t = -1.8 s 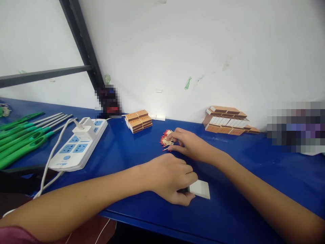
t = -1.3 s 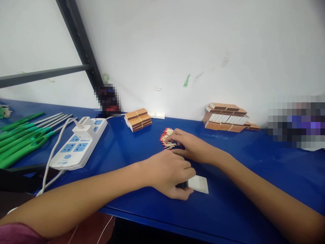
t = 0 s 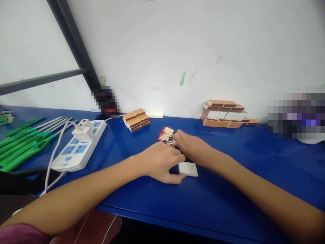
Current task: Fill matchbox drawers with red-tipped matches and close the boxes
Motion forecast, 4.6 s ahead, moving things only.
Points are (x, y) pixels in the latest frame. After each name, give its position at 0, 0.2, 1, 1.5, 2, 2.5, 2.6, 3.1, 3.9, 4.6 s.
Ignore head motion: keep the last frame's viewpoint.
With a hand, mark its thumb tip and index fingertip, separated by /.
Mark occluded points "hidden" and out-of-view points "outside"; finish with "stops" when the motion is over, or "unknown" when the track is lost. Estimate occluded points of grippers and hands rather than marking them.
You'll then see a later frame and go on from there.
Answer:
white matchbox drawer: (188, 169) (185, 162) (179, 153) (181, 153) (177, 153) (177, 154) (179, 155) (183, 157) (180, 152) (180, 152)
bunch of red-tipped matches: (173, 142) (180, 137) (179, 152) (180, 152) (177, 156) (178, 155) (179, 155) (183, 161) hidden hidden
left hand: (184, 174)/(175, 166) (181, 168)/(173, 161) (177, 159)/(170, 153) (177, 158)/(170, 153) (178, 159)/(170, 154) (178, 160)/(172, 154) (178, 160)/(171, 154) (178, 163)/(172, 156) (177, 157)/(170, 152) (177, 157)/(169, 152)
right hand: (179, 144)/(178, 146) (183, 139)/(187, 141) (185, 152)/(186, 153) (184, 151)/(188, 156) (178, 153)/(184, 157) (180, 155)/(185, 159) (181, 155)/(187, 158) (181, 146)/(184, 147) (184, 150)/(187, 150) (179, 149)/(180, 151)

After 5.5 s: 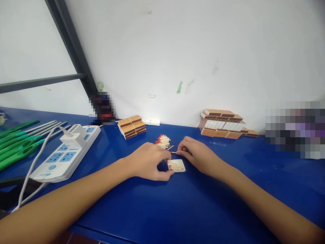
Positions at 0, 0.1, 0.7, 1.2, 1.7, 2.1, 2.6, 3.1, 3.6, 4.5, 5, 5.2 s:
white matchbox drawer: (176, 165) (175, 164) (176, 167) (174, 161) (175, 165) (174, 163) (172, 155) (167, 143) (163, 137) (160, 131) (161, 133) (162, 134)
single red-tipped match: hidden hidden hidden (170, 136) (168, 137) (169, 136) (176, 145) hidden hidden hidden hidden hidden
left hand: (171, 173)/(167, 166) (171, 171)/(166, 164) (170, 173)/(166, 166) (169, 168)/(164, 162) (170, 172)/(165, 165) (170, 170)/(164, 164) (168, 162)/(162, 157) (163, 150)/(160, 143) (159, 144)/(155, 139) (156, 138)/(153, 132) (157, 139)/(153, 133) (158, 140)/(154, 134)
right hand: (178, 150)/(181, 154) (181, 149)/(183, 153) (176, 149)/(176, 150) (181, 148)/(182, 153) (174, 139)/(175, 140) (174, 136)/(175, 136) (182, 143)/(184, 147) (176, 143)/(177, 147) (168, 158)/(168, 162) (166, 152)/(166, 152) (161, 152)/(162, 153) (163, 154)/(166, 156)

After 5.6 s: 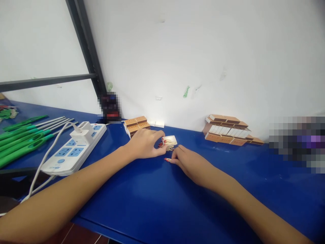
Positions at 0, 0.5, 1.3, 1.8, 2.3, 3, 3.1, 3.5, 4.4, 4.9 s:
white matchbox drawer: (170, 140) (172, 147) (178, 160) (178, 159) (179, 160) (178, 156) (178, 156) (179, 159) (179, 156) (179, 155)
bunch of red-tipped matches: (168, 160) (180, 152) hidden hidden hidden hidden hidden hidden hidden hidden
left hand: (165, 145)/(162, 139) (168, 152)/(163, 147) (174, 164)/(170, 157) (173, 164)/(169, 158) (174, 165)/(171, 158) (174, 162)/(172, 155) (174, 162)/(173, 154) (177, 164)/(173, 157) (176, 163)/(175, 155) (177, 161)/(175, 153)
right hand: (171, 159)/(175, 163) (185, 151)/(187, 158) outside/(163, 237) unknown

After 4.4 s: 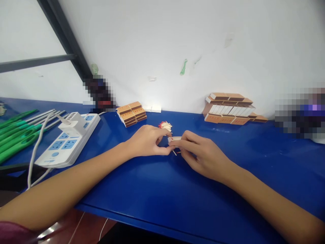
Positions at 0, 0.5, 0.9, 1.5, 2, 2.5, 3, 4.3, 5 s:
white matchbox drawer: (175, 141) (175, 141) (175, 140) (175, 141) (176, 142) (176, 140) (176, 142) (176, 132) (178, 139)
left hand: (172, 148)/(171, 140) (173, 147)/(171, 139) (173, 146)/(170, 139) (175, 146)/(170, 137) (173, 146)/(172, 138) (174, 145)/(171, 137) (173, 146)/(172, 137) (172, 139)/(171, 130) (175, 146)/(174, 136)
right hand: (182, 148)/(170, 146) (185, 145)/(172, 144) (184, 146)/(173, 145) (183, 140)/(179, 140) (181, 141)/(179, 142) (184, 140)/(186, 141) (184, 140)/(183, 142) (176, 153)/(179, 152) (187, 138)/(184, 140)

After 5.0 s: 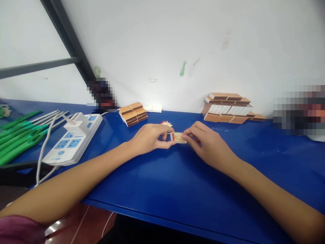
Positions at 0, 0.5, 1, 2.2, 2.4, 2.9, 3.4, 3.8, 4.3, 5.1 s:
white matchbox drawer: (178, 138) (179, 134) (181, 139) (179, 126) (178, 127) hidden hidden hidden hidden hidden
orange matchbox sleeve: hidden hidden hidden (194, 122) (193, 123) (180, 136) (179, 138) (178, 133) (142, 109) (138, 110)
left hand: (175, 144)/(175, 135) (174, 139)/(175, 131) (176, 146)/(175, 139) (175, 135)/(173, 125) (175, 135)/(174, 125) (178, 149)/(176, 126) (179, 152)/(175, 131) (173, 138)/(171, 128) (181, 156)/(167, 150) (180, 153)/(166, 150)
right hand: (187, 136)/(185, 138) (192, 129)/(192, 131) unknown

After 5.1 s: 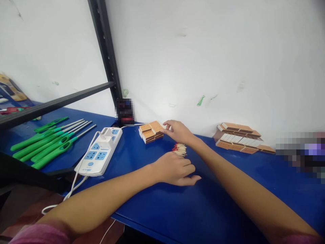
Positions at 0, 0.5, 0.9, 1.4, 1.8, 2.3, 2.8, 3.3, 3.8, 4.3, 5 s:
white matchbox drawer: hidden (173, 128) (189, 167) (193, 178) (197, 188) (197, 181) (193, 171) stops
bunch of red-tipped matches: hidden hidden hidden hidden (178, 152) (197, 162) stops
left hand: (201, 179)/(185, 173) (197, 168)/(187, 166) (197, 165)/(187, 153) (193, 186)/(181, 175) (196, 199)/(184, 183) (195, 188)/(187, 177) (192, 178)/(184, 168) stops
right hand: (163, 130)/(164, 126) (177, 131)/(178, 132) (195, 172)/(202, 175) (187, 155)/(186, 152) (178, 154)/(181, 154) (198, 163)/(201, 163) (207, 164)/(211, 164) (209, 164)/(210, 166) (210, 162)/(211, 165) (210, 160)/(201, 153) (203, 159)/(204, 161)

